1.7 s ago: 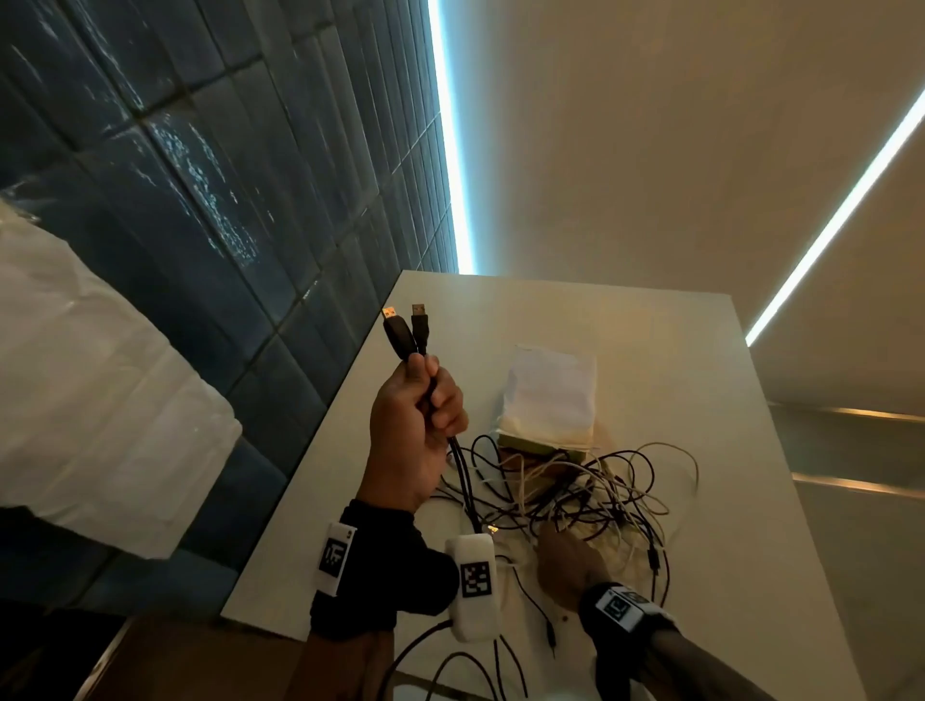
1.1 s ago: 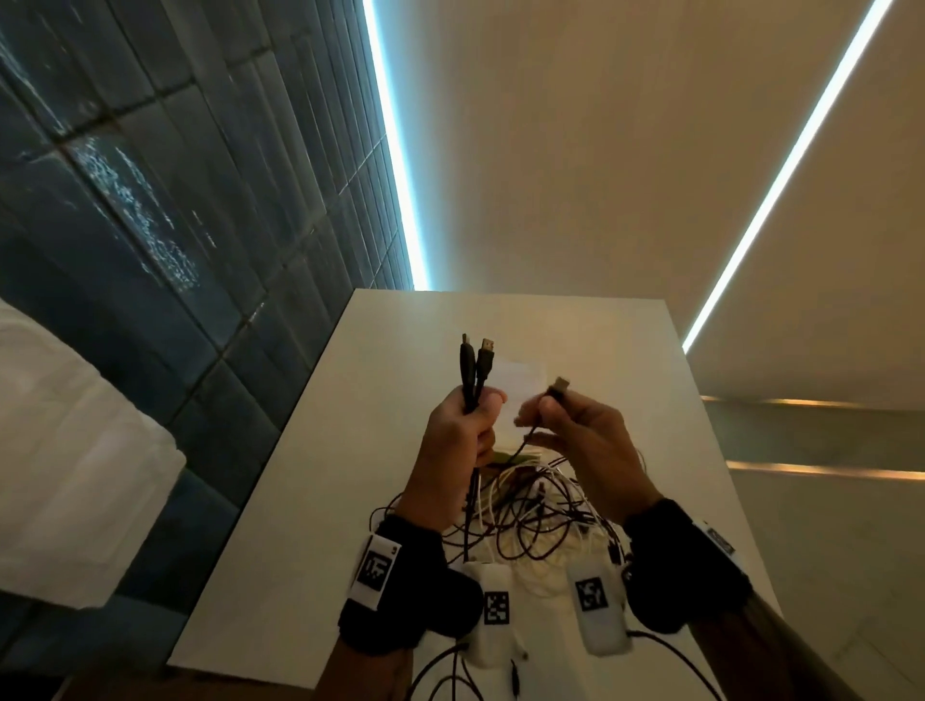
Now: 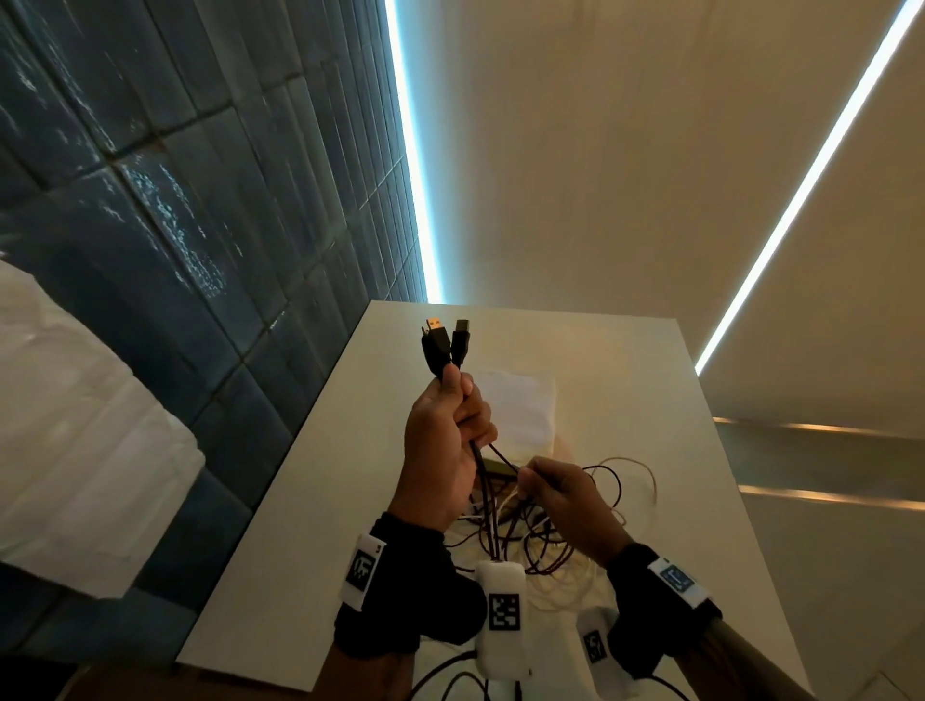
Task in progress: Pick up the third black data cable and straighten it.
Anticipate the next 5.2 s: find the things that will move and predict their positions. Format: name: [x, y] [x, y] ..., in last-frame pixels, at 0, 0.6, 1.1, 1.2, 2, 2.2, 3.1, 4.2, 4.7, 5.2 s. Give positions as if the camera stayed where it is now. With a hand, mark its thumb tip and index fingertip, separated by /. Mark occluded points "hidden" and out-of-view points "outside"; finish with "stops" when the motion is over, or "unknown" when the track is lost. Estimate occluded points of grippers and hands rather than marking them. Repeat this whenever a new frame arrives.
bundle of black data cables: [481, 470] [459, 474] [484, 461] [480, 462] [454, 467] [465, 474] [451, 464] [464, 470] [433, 459] [454, 470]
black data cable: [509, 464] [534, 426] [501, 441] [500, 450] [475, 438] [506, 385] [471, 406] [482, 399] [450, 389] [474, 395]
left hand: [452, 368]/[470, 391] [431, 373]/[448, 392] [451, 356]/[466, 380] [446, 357]/[461, 382] [426, 359]/[443, 381] [435, 372]/[452, 393] [416, 348]/[432, 370] [428, 363]/[441, 384] [394, 350]/[408, 375] [426, 376]/[445, 392]
right hand: [517, 466]/[527, 495] [545, 436]/[540, 451] [510, 454]/[512, 475] [516, 465]/[516, 488] [537, 486]/[532, 507] [525, 411]/[522, 424] [518, 503]/[519, 525] [498, 477]/[497, 493] [518, 499]/[515, 521] [487, 399]/[487, 407]

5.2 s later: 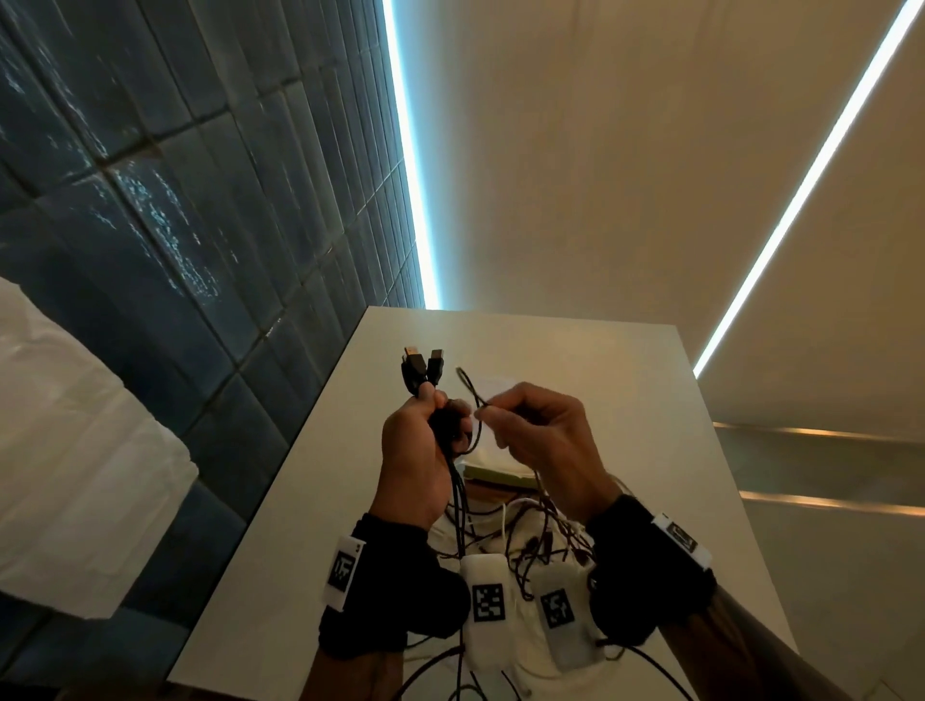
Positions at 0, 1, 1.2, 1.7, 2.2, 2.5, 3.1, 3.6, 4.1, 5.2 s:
bundle of black data cables: [455, 484] [432, 490] [445, 490] [466, 487] [452, 481] [433, 476] [466, 493] [462, 484] [430, 476] [449, 470]
black data cable: [476, 408] [451, 412] [470, 424] [482, 407] [470, 406] [451, 403] [479, 431] [480, 408] [443, 396] [459, 386]
left hand: [427, 388]/[446, 405] [400, 374]/[414, 399] [415, 389]/[431, 408] [426, 383]/[441, 399] [416, 369]/[428, 391] [399, 362]/[414, 383] [445, 396]/[464, 411] [425, 371]/[439, 397] [391, 363]/[405, 390] [409, 356]/[423, 382]
right hand: [489, 412]/[489, 420] [534, 489]/[531, 504] [526, 429]/[526, 443] [482, 475]/[485, 483] [518, 499]/[516, 520] [532, 488]/[530, 507] [502, 437]/[498, 443] [517, 475]/[516, 506] [534, 488]/[534, 508] [534, 514]/[536, 541]

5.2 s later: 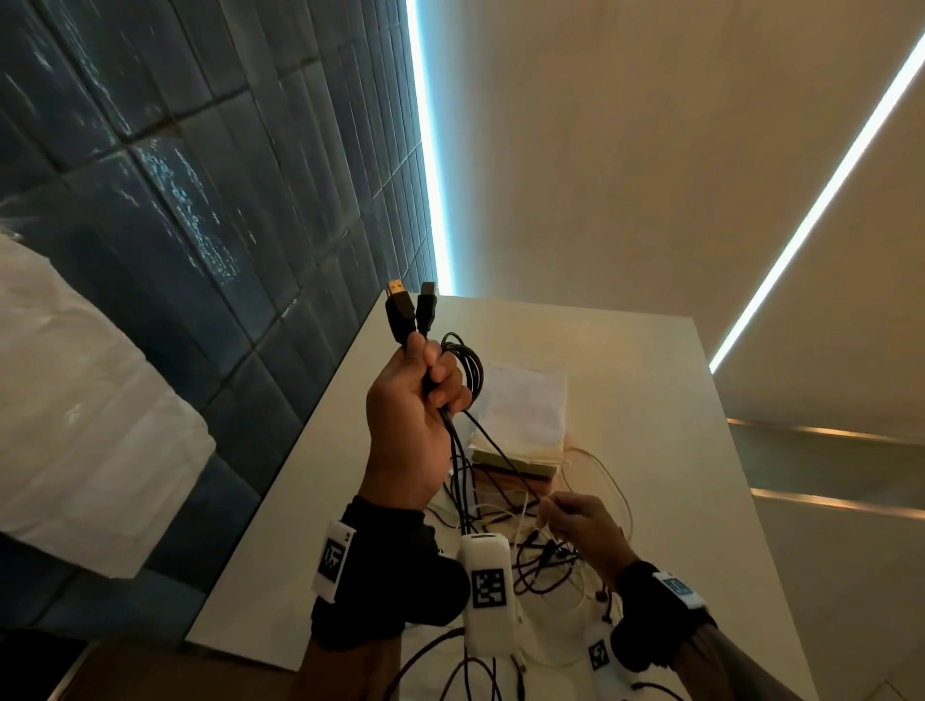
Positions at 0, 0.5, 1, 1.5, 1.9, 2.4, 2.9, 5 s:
bundle of black data cables: [457, 451] [452, 476] [480, 465] [470, 460] [462, 462] [492, 477] [486, 464] [532, 464]
black data cable: [470, 370] [468, 414] [499, 393] [484, 380] [478, 394] [500, 412] [503, 396] [559, 416]
left hand: [420, 338]/[433, 364] [430, 374]/[443, 394] [448, 367]/[459, 381] [433, 349]/[448, 371] [437, 358]/[452, 381] [468, 377]/[485, 391] [453, 365]/[468, 385] [533, 368]/[549, 395]
right hand: [540, 500]/[541, 525] [543, 427]/[536, 435] [513, 466]/[507, 468] [531, 492]/[525, 509] [551, 458]/[556, 475] [514, 446]/[517, 448] [531, 462]/[538, 494] [615, 466]/[600, 491]

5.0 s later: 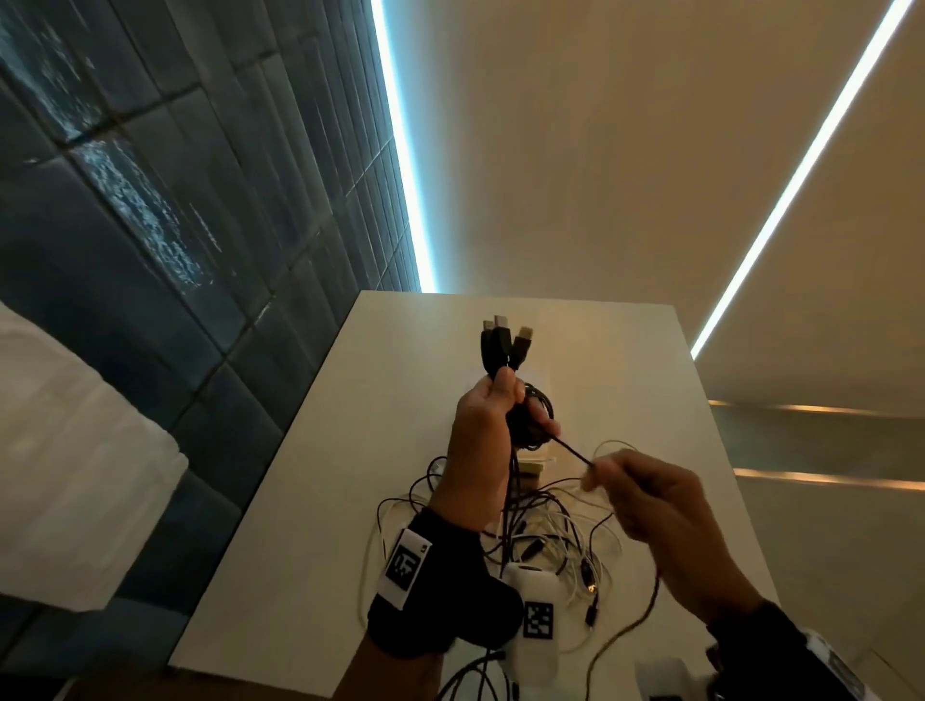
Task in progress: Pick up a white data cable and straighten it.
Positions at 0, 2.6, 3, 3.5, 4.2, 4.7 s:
bundle of black data cables: [513, 470] hidden [490, 465] [481, 452] [478, 443] [504, 478]
black data cable: [538, 419] hidden [512, 479] [499, 454] [494, 447] [526, 491]
white data cable: [585, 499] [585, 499] [585, 499] [585, 499] [577, 465] [535, 404]

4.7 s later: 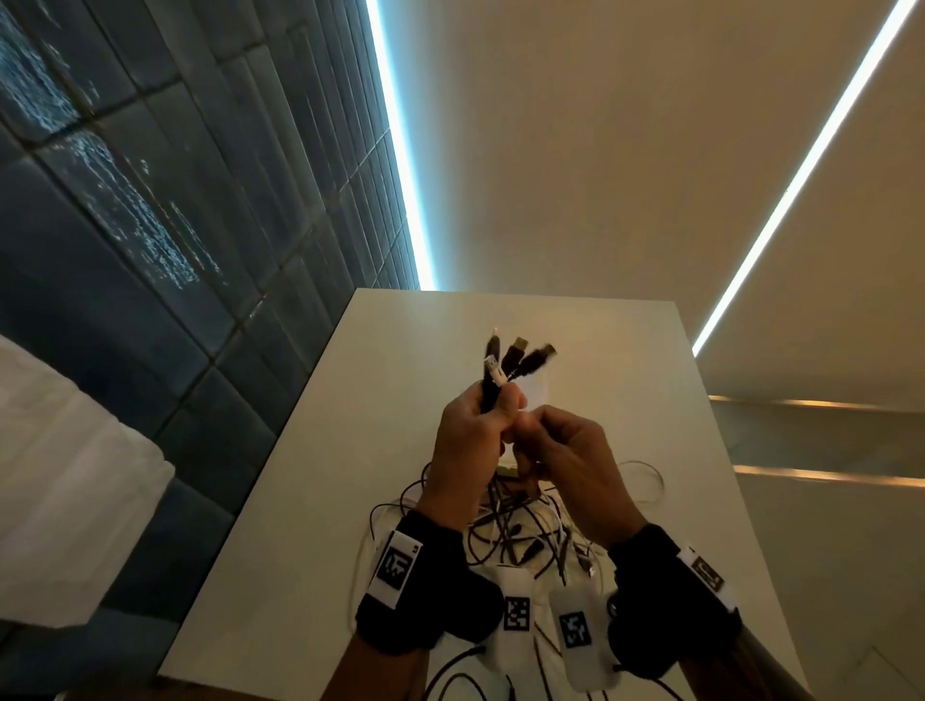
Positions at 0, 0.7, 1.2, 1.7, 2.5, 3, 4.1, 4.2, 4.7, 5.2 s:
bundle of black data cables: [494, 491] [463, 476] [429, 481] [442, 501] [435, 495] [399, 493] [396, 482] [397, 483] [399, 501] [436, 499]
black data cable: [517, 506] [480, 495] [443, 496] [455, 520] [450, 510] [418, 508] [416, 502] [417, 504] [415, 517] [449, 521]
white data cable: [520, 426] [472, 474] [454, 493] [463, 424] [452, 486] [433, 484] [423, 471] [422, 470] [439, 465] [439, 460]
left hand: [511, 383]/[524, 401] [443, 369]/[458, 397] [387, 368]/[404, 391] [418, 395]/[435, 419] [397, 381]/[412, 407] [356, 378]/[372, 403] [346, 365]/[357, 391] [344, 366]/[356, 392] [373, 394]/[377, 414] [416, 396]/[426, 417]
right hand: [523, 416]/[508, 439] [492, 467]/[498, 500] [502, 505]/[502, 539] [504, 427]/[504, 439] [500, 494]/[502, 522] [510, 487]/[511, 509] [507, 488]/[513, 519] [508, 491]/[512, 523] [513, 457]/[510, 473] [467, 498]/[466, 501]

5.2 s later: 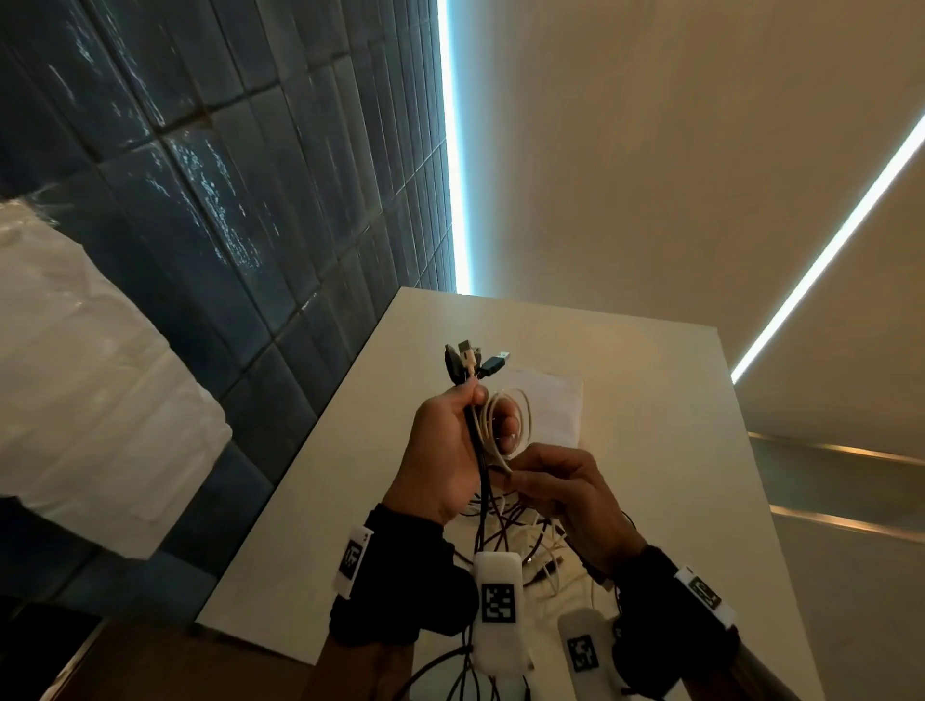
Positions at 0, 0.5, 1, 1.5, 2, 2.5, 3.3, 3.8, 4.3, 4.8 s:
bundle of black data cables: [483, 477] [461, 464] [452, 462] [483, 485] [482, 465] [464, 461] [483, 480] [481, 460] [449, 451] [483, 477]
black data cable: [493, 499] [477, 486] [470, 482] [492, 510] [497, 484] [481, 483] [493, 506] [498, 481] [466, 475] [495, 505]
white data cable: [506, 428] [478, 403] [472, 403] [499, 408] [502, 398] [485, 393] [515, 417] [505, 398] [468, 388] [520, 406]
left hand: [471, 381]/[480, 400] [433, 360]/[442, 384] [424, 362]/[431, 385] [474, 400]/[489, 411] [451, 361]/[464, 387] [430, 353]/[443, 383] [482, 389]/[506, 399] [457, 359]/[468, 383] [418, 350]/[430, 378] [479, 385]/[499, 400]
right hand: [511, 480]/[507, 485] [528, 496]/[527, 516] [543, 498]/[540, 514] [521, 426]/[520, 440] [527, 486]/[522, 509] [535, 500]/[532, 526] [524, 437]/[516, 442] [527, 469]/[523, 500] [537, 502]/[536, 531] [554, 424]/[540, 438]

